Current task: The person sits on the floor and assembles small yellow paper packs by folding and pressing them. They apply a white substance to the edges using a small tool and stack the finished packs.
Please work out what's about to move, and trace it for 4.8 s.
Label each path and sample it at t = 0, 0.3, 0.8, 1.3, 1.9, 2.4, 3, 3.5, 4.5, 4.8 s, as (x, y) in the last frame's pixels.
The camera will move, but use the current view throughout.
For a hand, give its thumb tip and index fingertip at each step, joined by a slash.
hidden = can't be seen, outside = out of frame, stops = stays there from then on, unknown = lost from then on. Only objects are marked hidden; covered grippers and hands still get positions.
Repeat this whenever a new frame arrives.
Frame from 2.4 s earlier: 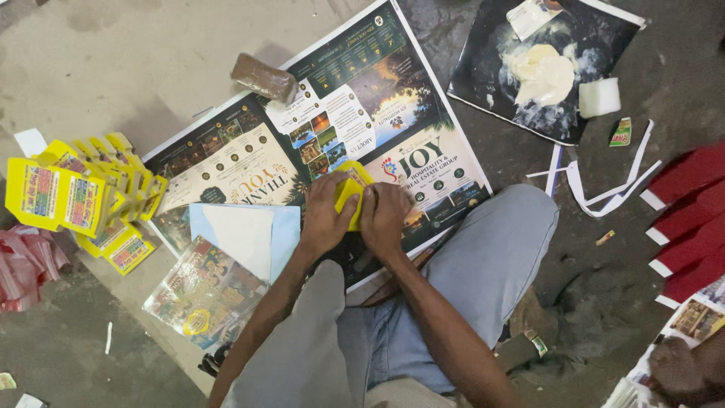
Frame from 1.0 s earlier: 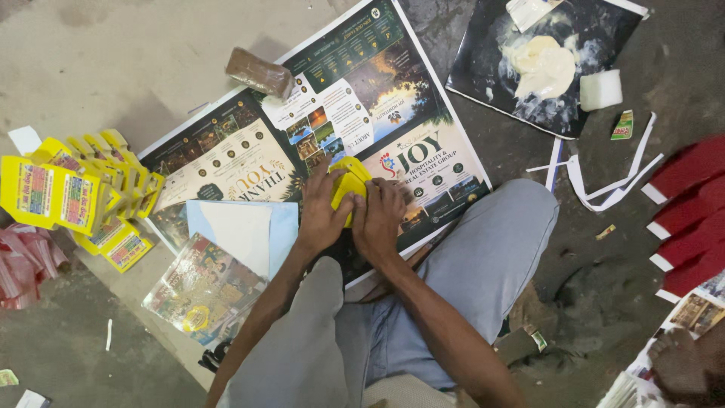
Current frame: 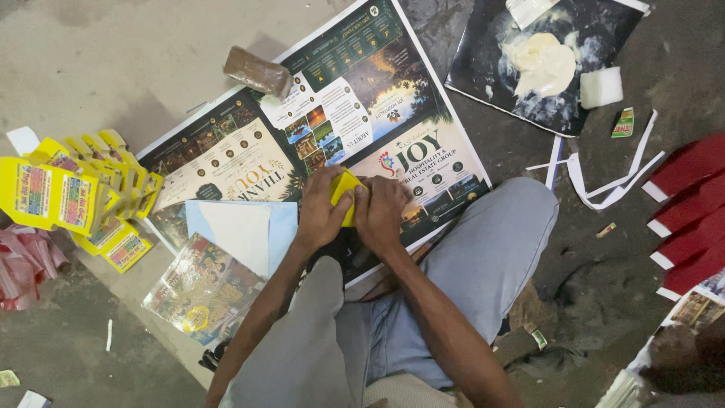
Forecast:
bunch of yellow paper pack blanks: (346, 195) (351, 189) (350, 184) (354, 188) (350, 182) (356, 183) (356, 194) (353, 191) (369, 188) (358, 192)
brown wrapped brick: (257, 71) (257, 71) (257, 71) (257, 71) (257, 71) (257, 71) (257, 71) (257, 71) (255, 60) (346, 171)
left hand: (350, 195)/(340, 169) (337, 169)/(335, 150) (342, 202)/(337, 174) (326, 206)/(337, 173) (334, 208)/(341, 193) (344, 182)/(345, 167) (351, 171)/(350, 169) (341, 178)/(340, 174) (414, 253)/(407, 205) (413, 254)/(410, 206)
right hand: (359, 189)/(364, 182) (357, 190)/(383, 158) (359, 203)/(368, 175) (354, 226)/(350, 213) (355, 205)/(364, 200) (358, 191)/(369, 174) (369, 196)/(373, 187) (380, 198)/(379, 187) (221, 52)/outside (342, 197)/(338, 148)

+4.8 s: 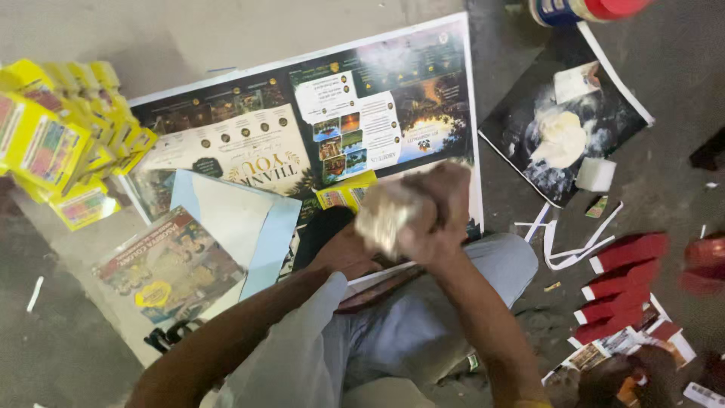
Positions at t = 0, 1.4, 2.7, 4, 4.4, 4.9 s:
bunch of yellow paper pack blanks: (349, 195) (362, 195) (364, 191) (351, 189) (354, 179) (350, 172)
brown wrapped brick: (391, 215) (415, 227) (360, 49) stops
left hand: (387, 268)/(396, 223) (355, 223)/(350, 171) (362, 185)/(349, 170) (325, 191)/(338, 173) (341, 186)/(343, 160) (336, 177)/(342, 149)
right hand: (370, 231)/(392, 194) (396, 215)/(408, 211) (383, 198)/(390, 182) (366, 195)/(400, 168) (350, 172)/(350, 142) (357, 167)/(348, 138)

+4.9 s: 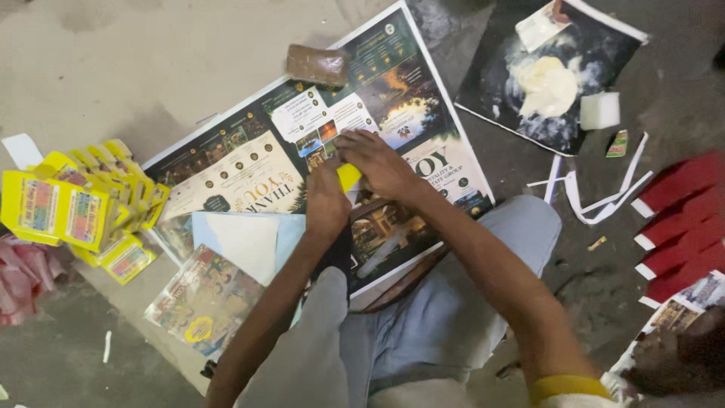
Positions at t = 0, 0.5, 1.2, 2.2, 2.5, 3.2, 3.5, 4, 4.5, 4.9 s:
bunch of yellow paper pack blanks: (351, 178) (350, 194) (350, 188) (357, 180) (352, 183) (353, 175) (351, 178) (346, 177) (358, 171) (354, 171)
thin gray creasing tool: (383, 252) (383, 252) (383, 252) (383, 252) (383, 252) (383, 252) (383, 252) (383, 252) (376, 212) (371, 178)
left hand: (342, 186)/(339, 159) (342, 194)/(345, 180) (340, 204)/(339, 158) (347, 187)/(332, 167) (337, 184)/(324, 165) (339, 190)/(328, 152) (343, 189)/(329, 155) (320, 193)/(301, 171) (352, 204)/(373, 174) (347, 224)/(365, 179)
right hand: (355, 172)/(338, 147) (350, 191)/(354, 179) (365, 179)/(364, 157) (380, 175)/(378, 159) (370, 166)/(371, 152) (369, 169)/(380, 144) (371, 197)/(365, 165) (367, 210)/(363, 167) (367, 274)/(360, 267) (338, 246)/(349, 229)

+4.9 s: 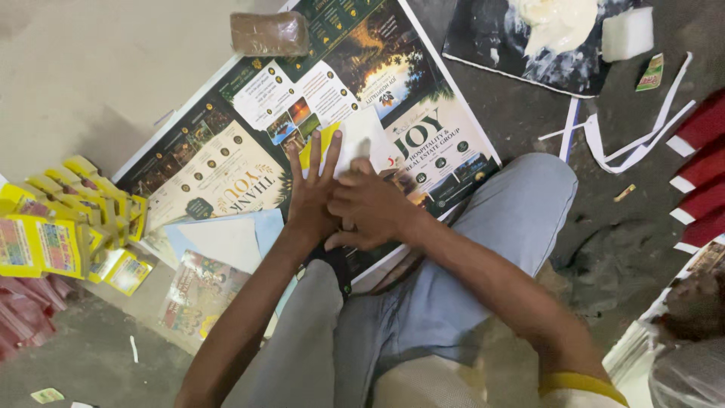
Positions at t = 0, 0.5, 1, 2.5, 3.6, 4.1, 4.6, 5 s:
bunch of yellow paper pack blanks: (346, 147) (344, 148) (344, 150) (345, 152) (346, 151) (346, 153) (349, 155) (347, 164)
thin gray creasing tool: (360, 159) (347, 149) (358, 152) (356, 186) (338, 197) (346, 190) (371, 211) (391, 229)
left hand: (346, 205)/(358, 155) (354, 206)/(352, 162) (351, 212)/(354, 159) (351, 204)/(350, 164) (349, 198)/(339, 138) (341, 189)/(341, 139) (356, 185)/(344, 139) (366, 176)/(360, 133)
right hand: (336, 234)/(345, 215) (319, 182)/(314, 173) (325, 200)/(320, 194) (333, 228)/(328, 219) (324, 237)/(322, 230) (321, 231)/(319, 223) (330, 228)/(337, 225) (388, 122)/(387, 102)

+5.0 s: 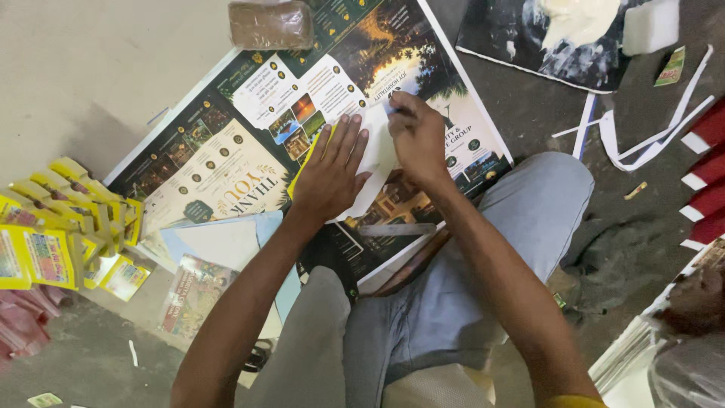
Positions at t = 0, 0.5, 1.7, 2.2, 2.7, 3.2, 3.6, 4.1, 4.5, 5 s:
bunch of yellow paper pack blanks: (351, 162) (349, 163) (373, 103) (378, 110) (382, 101) (380, 99) (378, 101) (373, 111) (357, 119) (362, 120)
white sponge block: (650, 26) (650, 26) (650, 26) (650, 26) (650, 26) (650, 26) (650, 26) (650, 26) (628, 39) (568, 45)
left hand: (371, 175)/(365, 130) (370, 173)/(362, 129) (389, 116)/(380, 64) (396, 125)/(390, 74) (399, 119)/(391, 68) (396, 119)/(390, 69) (392, 122)/(387, 72) (387, 133)/(382, 83) (371, 136)/(363, 91) (377, 138)/(369, 93)
right hand: (394, 118)/(393, 97) (376, 120)/(374, 118) (401, 76)/(410, 86) (412, 87)/(421, 98) (418, 112)/(424, 115) (404, 120)/(413, 123) (381, 169)/(386, 168) (447, 139)/(456, 126) (607, 54)/(651, 32) (546, 69)/(577, 46)

